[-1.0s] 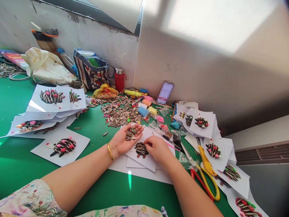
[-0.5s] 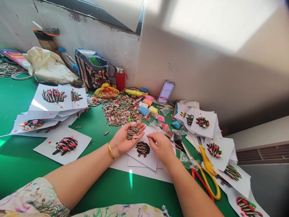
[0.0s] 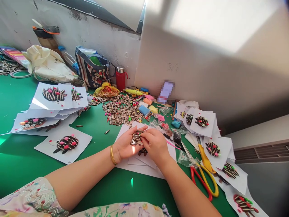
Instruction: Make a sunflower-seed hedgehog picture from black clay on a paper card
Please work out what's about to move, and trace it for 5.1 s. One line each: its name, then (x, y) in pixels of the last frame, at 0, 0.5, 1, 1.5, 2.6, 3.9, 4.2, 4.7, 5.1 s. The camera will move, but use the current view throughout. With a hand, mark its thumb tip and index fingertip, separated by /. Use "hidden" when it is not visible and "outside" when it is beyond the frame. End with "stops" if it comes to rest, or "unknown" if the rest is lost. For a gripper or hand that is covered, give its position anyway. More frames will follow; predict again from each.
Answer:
handful of sunflower seeds: (136, 139) (133, 131) (132, 132) (132, 132) (132, 132) (139, 141) (139, 141) (138, 142) (133, 132)
left hand: (138, 127)/(147, 126) (133, 123)/(138, 121) (133, 124)/(137, 122) (133, 123)/(137, 122) (133, 124)/(138, 122) (141, 131)/(145, 132) (141, 130)/(146, 131) (141, 130)/(147, 132) (134, 123)/(138, 121)
right hand: (143, 137)/(139, 137) (154, 140)/(150, 139) (154, 144)/(151, 146) (152, 143)/(149, 146) (151, 143)/(148, 144) (150, 135)/(144, 132) (148, 137)/(143, 132) (147, 137)/(143, 137) (156, 142)/(154, 142)

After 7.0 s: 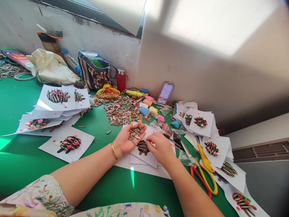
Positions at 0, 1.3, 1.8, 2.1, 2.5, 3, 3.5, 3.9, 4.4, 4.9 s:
handful of sunflower seeds: (135, 133) (134, 132) (133, 132) (133, 131) (134, 132) (135, 133) (140, 147) (141, 144) (141, 143) (140, 139)
left hand: (135, 125)/(140, 123) (135, 124)/(139, 122) (134, 124)/(139, 122) (134, 124)/(139, 122) (134, 124)/(139, 122) (136, 126)/(141, 123) (143, 135)/(151, 133) (142, 133)/(148, 131) (144, 134)/(150, 133) (139, 129)/(146, 127)
right hand: (148, 141)/(146, 143) (156, 145)/(152, 145) (152, 147)/(149, 148) (151, 147)/(148, 148) (151, 147)/(148, 149) (150, 145)/(147, 145) (144, 147)/(141, 146) (142, 155)/(139, 154) (142, 149)/(138, 145) (156, 144)/(152, 139)

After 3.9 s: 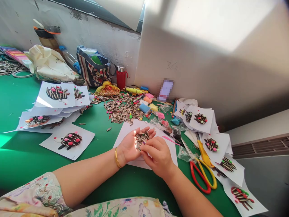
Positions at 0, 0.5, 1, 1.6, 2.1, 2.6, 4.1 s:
handful of sunflower seeds: (142, 140) (141, 139) (140, 135) (133, 127) stops
striped sunflower seed: hidden hidden (153, 137) (150, 145) (148, 144) (148, 144) hidden
left hand: (142, 129)/(148, 128) (144, 131)/(150, 130) (140, 125)/(146, 123) (133, 120)/(137, 118) (134, 121)/(138, 119) (135, 122)/(141, 120) (133, 121)/(138, 119)
right hand: (143, 150)/(140, 150) (142, 144)/(139, 141) (156, 140)/(152, 135) (154, 146)/(150, 147) (152, 145)/(149, 148) (152, 144)/(150, 146) (154, 148)/(152, 149)

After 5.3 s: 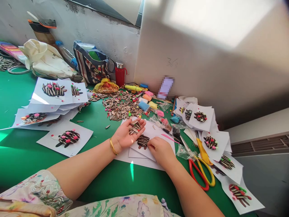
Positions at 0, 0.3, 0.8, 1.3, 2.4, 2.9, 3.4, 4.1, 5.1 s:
handful of sunflower seeds: (135, 128) (137, 130) (142, 139) (131, 124) (133, 126) (138, 131) (143, 139) (134, 126) (133, 126)
striped sunflower seed: hidden hidden hidden hidden hidden hidden hidden (155, 134) (150, 142)
left hand: (132, 120)/(139, 118) (135, 122)/(142, 120) (144, 131)/(154, 131) (129, 117)/(135, 115) (132, 119)/(137, 118) (136, 122)/(145, 122) (142, 127)/(152, 128) (132, 118)/(140, 115) (131, 118)/(139, 116)
right hand: (149, 145)/(149, 148) (149, 142)/(147, 142) (143, 145)/(140, 145) (157, 140)/(153, 140) (153, 141)/(149, 142) (155, 138)/(153, 140) (154, 138)/(151, 135) (159, 137)/(156, 136) (154, 143)/(152, 146)

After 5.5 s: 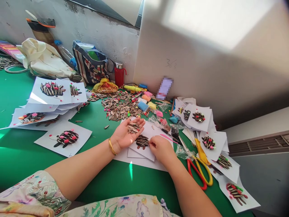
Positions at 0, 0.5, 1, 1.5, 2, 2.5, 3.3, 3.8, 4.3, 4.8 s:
handful of sunflower seeds: (133, 127) (138, 133) (140, 138) (141, 143) (144, 142) (132, 126) (132, 127) (132, 127) (132, 126) (117, 106)
striped sunflower seed: hidden hidden hidden hidden (151, 137) (150, 144) (146, 144) (146, 144) hidden hidden
left hand: (132, 119)/(139, 117) (136, 123)/(146, 123) (140, 127)/(150, 127) (143, 130)/(149, 135) (143, 130)/(151, 131) (129, 118)/(135, 115) (131, 119)/(136, 116) (130, 119)/(136, 116) (130, 118)/(135, 115) (115, 96)/(122, 102)
right hand: (152, 144)/(150, 146) (150, 139)/(147, 137) (149, 140)/(146, 141) (146, 140)/(141, 134) (155, 137)/(152, 136) (156, 146)/(153, 147) (150, 146)/(147, 148) (149, 146)/(147, 148) (151, 143)/(150, 144) (159, 137)/(157, 136)

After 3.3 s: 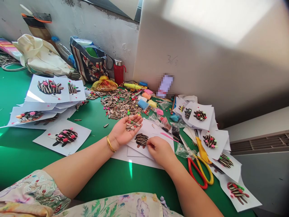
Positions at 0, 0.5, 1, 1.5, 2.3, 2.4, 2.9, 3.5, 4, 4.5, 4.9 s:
handful of sunflower seeds: (132, 125) (132, 125) (131, 124) (116, 104) hidden hidden hidden hidden hidden hidden hidden
small packet of red clay: (164, 121) (164, 121) (164, 121) (164, 121) (164, 121) (164, 121) (164, 121) (162, 117) (173, 113) (155, 128) (156, 131)
left hand: (130, 117)/(136, 115) (130, 117)/(136, 114) (130, 117)/(134, 113) (114, 93)/(121, 100) (128, 111)/(131, 108) (130, 110)/(132, 110) (138, 117)/(141, 114) (136, 117)/(139, 116) (138, 119)/(142, 119) (147, 124)/(149, 124) (149, 127)/(145, 126)
right hand: (150, 145)/(147, 147) (149, 145)/(147, 147) (151, 142)/(150, 142) (159, 136)/(157, 135) (159, 135)/(158, 136) (159, 134)/(157, 135) (170, 129)/(171, 123) (163, 120)/(162, 117) (171, 113)/(169, 113) (153, 130)/(150, 126) (153, 132)/(150, 127)

